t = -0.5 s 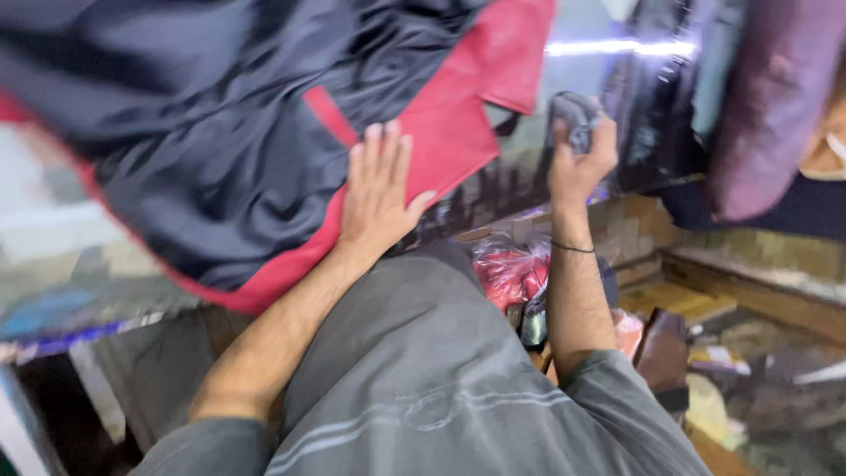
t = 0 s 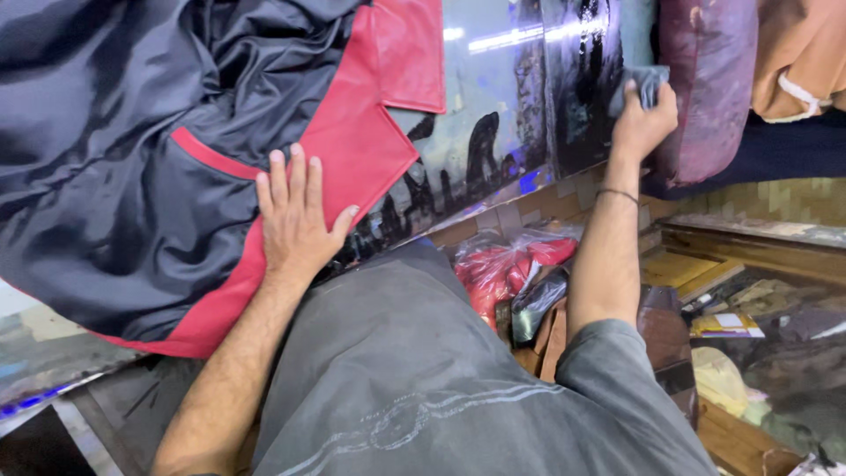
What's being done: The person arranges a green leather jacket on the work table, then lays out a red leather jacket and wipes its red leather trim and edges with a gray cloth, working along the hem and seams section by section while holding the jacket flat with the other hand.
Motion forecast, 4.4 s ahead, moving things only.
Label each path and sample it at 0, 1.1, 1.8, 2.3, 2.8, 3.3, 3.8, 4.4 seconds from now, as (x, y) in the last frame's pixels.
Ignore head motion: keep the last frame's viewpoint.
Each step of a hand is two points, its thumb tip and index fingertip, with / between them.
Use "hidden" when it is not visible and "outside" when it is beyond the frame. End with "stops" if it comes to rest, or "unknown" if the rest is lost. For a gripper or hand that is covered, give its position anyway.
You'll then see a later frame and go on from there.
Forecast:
gray cloth: (640, 87) (620, 112) (606, 79) outside outside (578, 35) (492, 106) (381, 197)
left hand: (354, 211)/(313, 158) (354, 205)/(319, 156) (355, 202)/(322, 155) (358, 196)/(323, 149) (359, 194)/(325, 146) (349, 211)/(356, 170) (318, 210)/(320, 168) (266, 166)/(231, 136)
right hand: (626, 81)/(647, 78) (609, 113)/(621, 111) (592, 84)/(601, 71) (583, 26)/(596, 17) (583, 11)/outside (570, 52)/(578, 16) unknown

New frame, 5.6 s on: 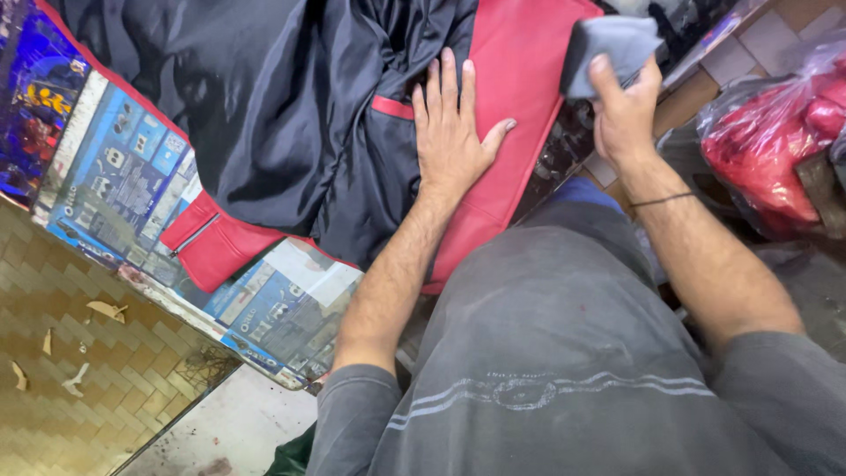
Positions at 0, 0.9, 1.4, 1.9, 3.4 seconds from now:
gray cloth: (608, 53) (539, 61) (539, 46) (540, 33) (534, 31)
left hand: (511, 122)/(462, 60) (522, 148)/(450, 81) (527, 149)/(452, 81) (513, 156)/(471, 101) (490, 204)/(423, 154)
right hand: (595, 60)/(608, 33) (531, 82)/(530, 60) unknown

